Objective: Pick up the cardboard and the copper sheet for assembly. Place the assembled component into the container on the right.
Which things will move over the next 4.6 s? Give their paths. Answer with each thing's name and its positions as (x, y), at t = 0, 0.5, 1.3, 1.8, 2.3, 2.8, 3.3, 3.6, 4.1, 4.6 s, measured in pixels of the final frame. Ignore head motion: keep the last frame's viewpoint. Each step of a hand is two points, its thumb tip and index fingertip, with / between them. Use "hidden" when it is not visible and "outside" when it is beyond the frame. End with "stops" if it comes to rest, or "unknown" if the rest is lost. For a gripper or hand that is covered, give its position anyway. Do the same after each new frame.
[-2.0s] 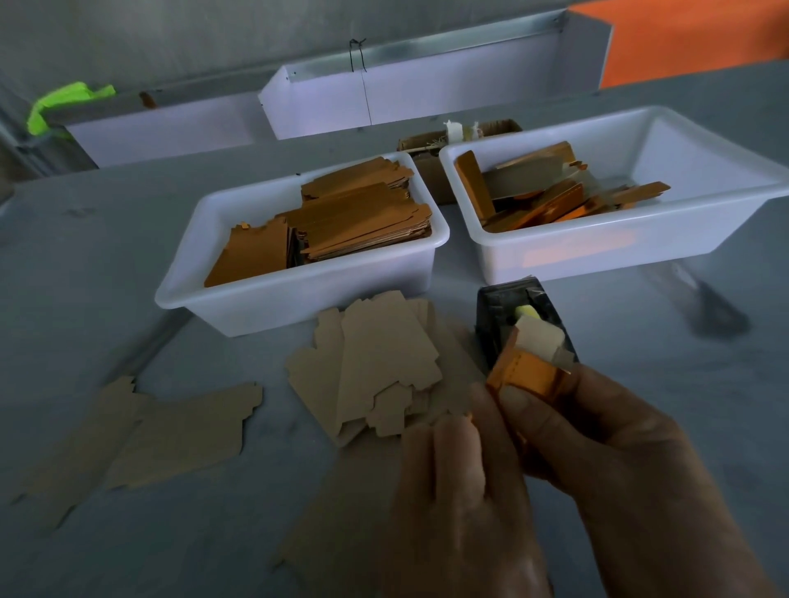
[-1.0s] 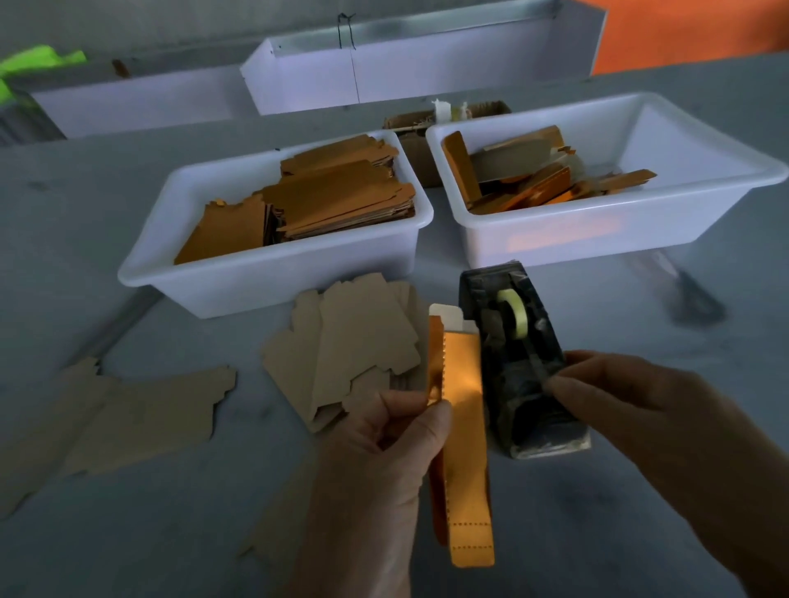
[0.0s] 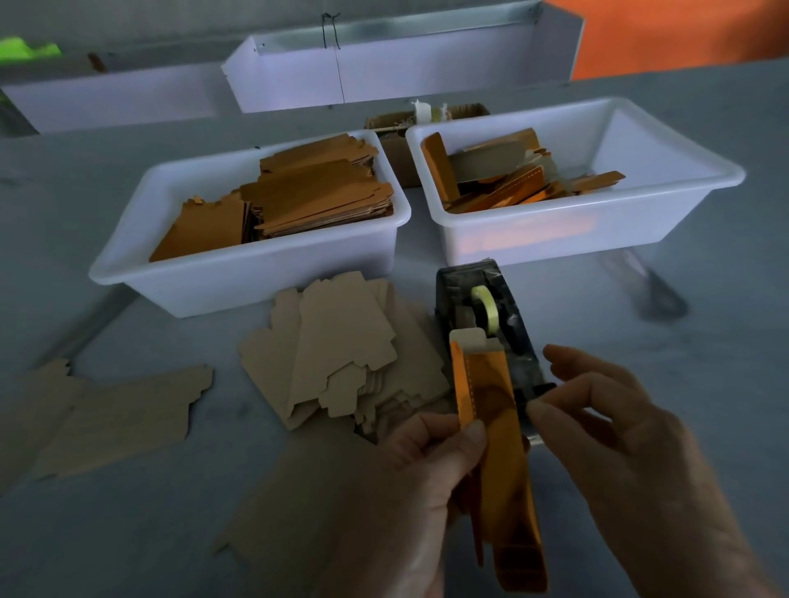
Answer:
copper foil cardboard carton: (496, 456) (503, 420) (487, 454) (485, 459) (491, 457) (500, 401) (485, 433) (524, 183) (504, 189) (504, 189)
copper foil cardboard carton: (340, 333) (340, 333) (340, 333) (340, 333) (340, 333) (340, 333) (340, 333) (342, 330) (383, 358) (434, 393)
left hand: (496, 435)/(503, 437) (495, 384)/(495, 396) (509, 415)/(498, 392) (528, 434)/(494, 390) (504, 412)/(495, 408) (503, 426)/(488, 420) (487, 400)/(466, 394) (398, 335)/(356, 286) unknown
right hand: (523, 415)/(528, 419) (514, 418)/(522, 436) (522, 447)/(490, 440) (524, 456)/(509, 319) (485, 438)/(511, 351) (483, 440)/(477, 377) (467, 426)/(480, 334) (538, 173)/(539, 169) (455, 368)/(444, 343) (476, 421)/(445, 402)

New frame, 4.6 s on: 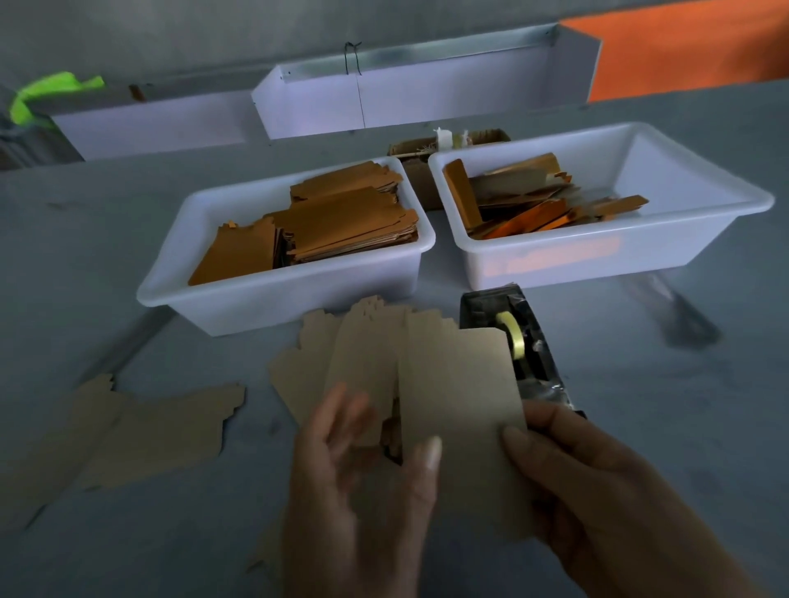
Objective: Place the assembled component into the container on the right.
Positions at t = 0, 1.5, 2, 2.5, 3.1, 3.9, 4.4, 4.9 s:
copper foil cardboard carton: (462, 419) (488, 484) (483, 459) (489, 480) (507, 470) (536, 475) (531, 477) (549, 447)
left hand: (408, 419)/(339, 365) (487, 475)/(491, 454) (471, 462)/(479, 444) (462, 486)/(506, 490) (492, 443)/(491, 459) (522, 451)/(538, 464) (525, 458)/(532, 461) (533, 423)/(533, 427)
right hand: (506, 449)/(475, 429) (474, 456)/(468, 442) (483, 458)/(460, 433) (465, 445)/(450, 421) (567, 404)/(558, 391) (585, 413)/(559, 415) (548, 447)/(558, 467) (549, 440)/(564, 457)

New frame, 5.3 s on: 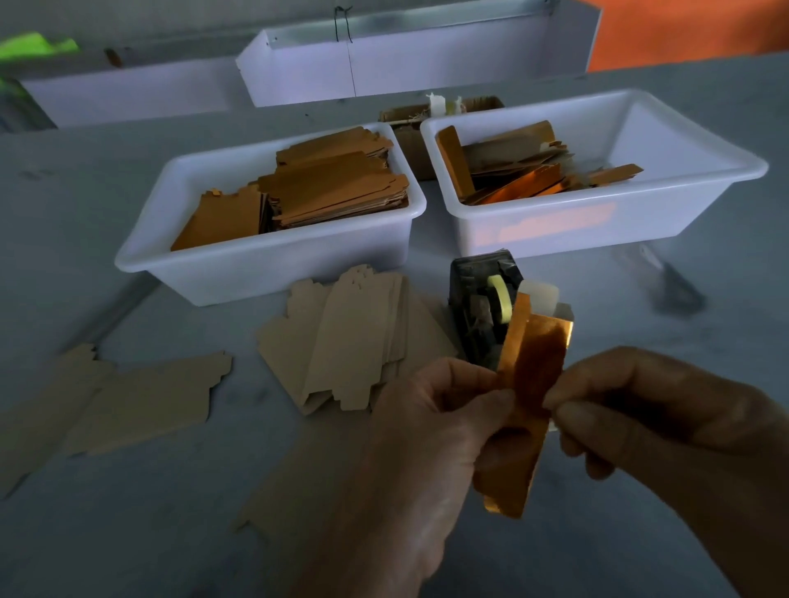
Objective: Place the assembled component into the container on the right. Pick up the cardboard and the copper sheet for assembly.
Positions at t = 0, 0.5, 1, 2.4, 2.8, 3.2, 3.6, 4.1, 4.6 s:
copper foil cardboard carton: (526, 398) (517, 410) (520, 412) (513, 167) stops
copper foil cardboard carton: (351, 338) (351, 338) (351, 338) (350, 319) (419, 348) (404, 370) (409, 362) (386, 350) (397, 357)
left hand: (514, 389)/(521, 389) (521, 396)/(530, 399) (514, 392)/(535, 411) (366, 374)/(370, 377) (448, 428)/(441, 453) (383, 387)/(370, 381) (380, 382)/(369, 390) (352, 352)/(346, 357) (368, 370)/(358, 369)
right hand: (567, 449)/(550, 419) (504, 413)/(530, 298) (513, 419)/(513, 342) (537, 212)/(531, 200) (416, 383)/(428, 402) (427, 404)/(429, 415) (429, 401)/(429, 376) (421, 392)/(445, 337) (435, 403)/(436, 379)

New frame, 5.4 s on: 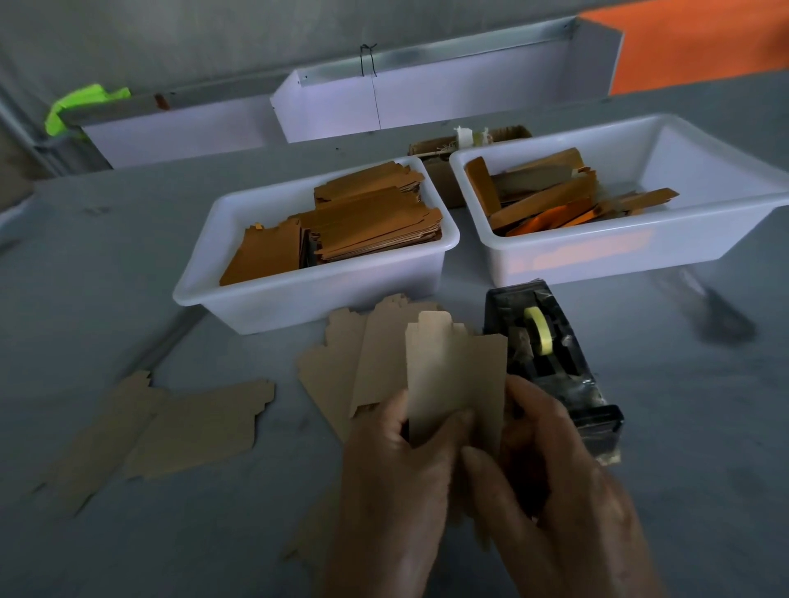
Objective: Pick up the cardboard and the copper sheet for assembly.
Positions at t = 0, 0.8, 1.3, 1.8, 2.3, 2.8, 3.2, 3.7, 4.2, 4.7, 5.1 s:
copper foil cardboard carton: (455, 401) (486, 466) (491, 442) (503, 454) (524, 469) (545, 479) (558, 446) (545, 435) (537, 426) (584, 433) (588, 448)
left hand: (485, 408)/(475, 387) (497, 436)/(519, 427) (473, 432)/(498, 417) (478, 496)/(488, 464) (543, 448)/(532, 456) (541, 437)/(544, 463) (563, 441)/(571, 433) (546, 434)/(558, 424) (537, 417)/(554, 414) (577, 413)/(593, 410) (582, 438)/(599, 443)
right hand: (441, 459)/(461, 387) (503, 440)/(476, 442) (483, 439)/(476, 423) (474, 431)/(470, 405) (512, 429)/(504, 431) (587, 395)/(575, 392) (578, 399)/(562, 402) (594, 415)/(593, 431) (582, 440)/(591, 456) (583, 440)/(592, 453) (660, 474)/(635, 454)

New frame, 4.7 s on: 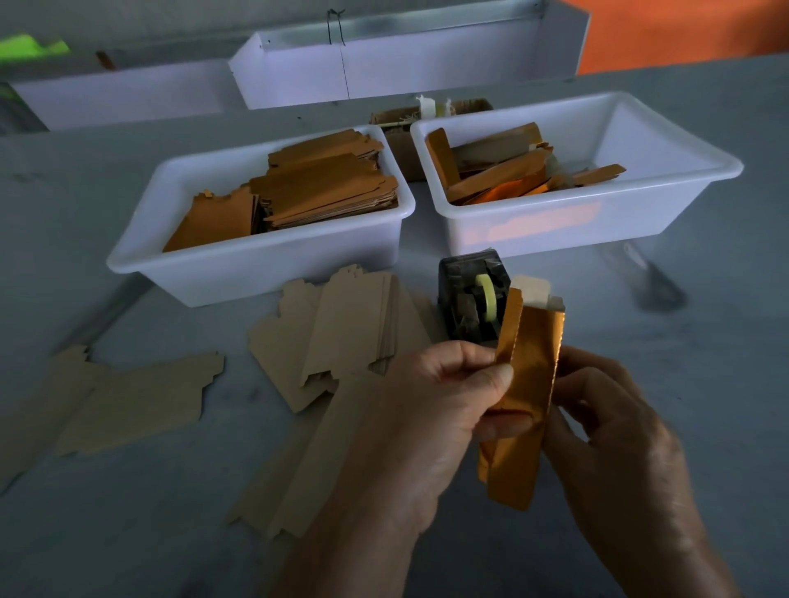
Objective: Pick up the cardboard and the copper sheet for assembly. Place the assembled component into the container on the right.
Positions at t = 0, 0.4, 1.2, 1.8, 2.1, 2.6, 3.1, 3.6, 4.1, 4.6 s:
copper foil cardboard carton: (523, 392) (525, 403) (515, 412) (521, 394) (515, 373) (496, 222) (504, 161) stops
copper foil cardboard carton: (327, 450) (327, 450) (327, 450) (327, 450) (327, 450) (327, 450) (348, 478) (403, 384) (438, 366) (448, 338)
left hand: (514, 371)/(529, 367) (516, 393)/(530, 396) (507, 403)/(525, 402) (504, 387)/(529, 403) (494, 369)/(508, 373) (361, 352)/(343, 350) (359, 420)/(337, 419) (384, 315)/(381, 320) (391, 329)/(391, 330) (444, 361)/(444, 339)
right hand: (523, 399)/(529, 410) (575, 416)/(554, 399) (501, 416)/(504, 319) (504, 425)/(488, 332) (468, 410)/(525, 296) (500, 204)/(497, 207) (516, 235)/(504, 220) (466, 245)/(458, 247) (432, 294)/(432, 284) (465, 326)/(463, 316)

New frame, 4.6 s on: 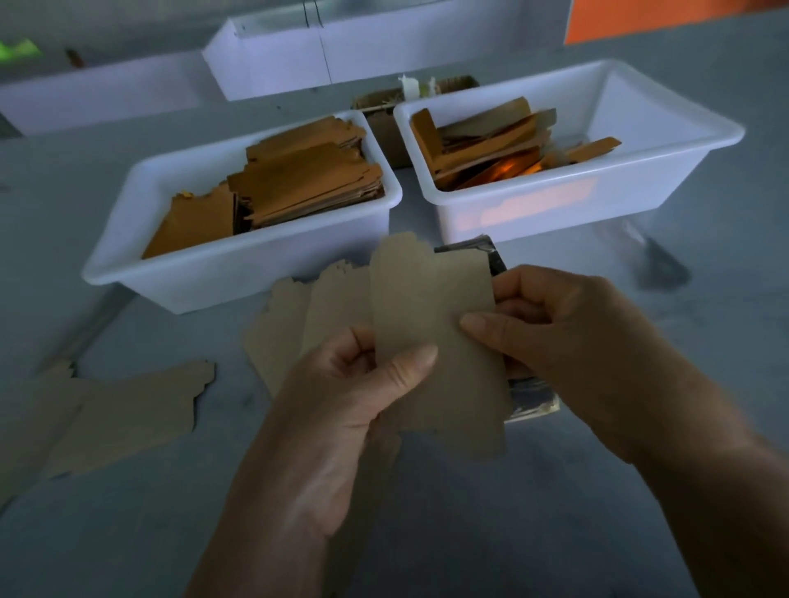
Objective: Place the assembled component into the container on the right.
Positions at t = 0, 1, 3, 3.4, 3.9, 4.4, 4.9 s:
copper foil cardboard carton: (439, 343) (407, 344) (460, 365) (457, 359) (456, 366) (402, 406) (478, 421)
left hand: (438, 363)/(438, 337) (439, 327)/(447, 370) (471, 359)/(461, 376) (451, 358)/(447, 365) (455, 418)/(453, 396) (403, 407)/(408, 408) (478, 411)/(479, 420)
right hand: (459, 322)/(457, 311) (446, 347)/(435, 333) (439, 311)/(438, 336) (446, 300)/(443, 296) (440, 306)/(431, 309) (523, 346)/(510, 348) (503, 360)/(505, 359)

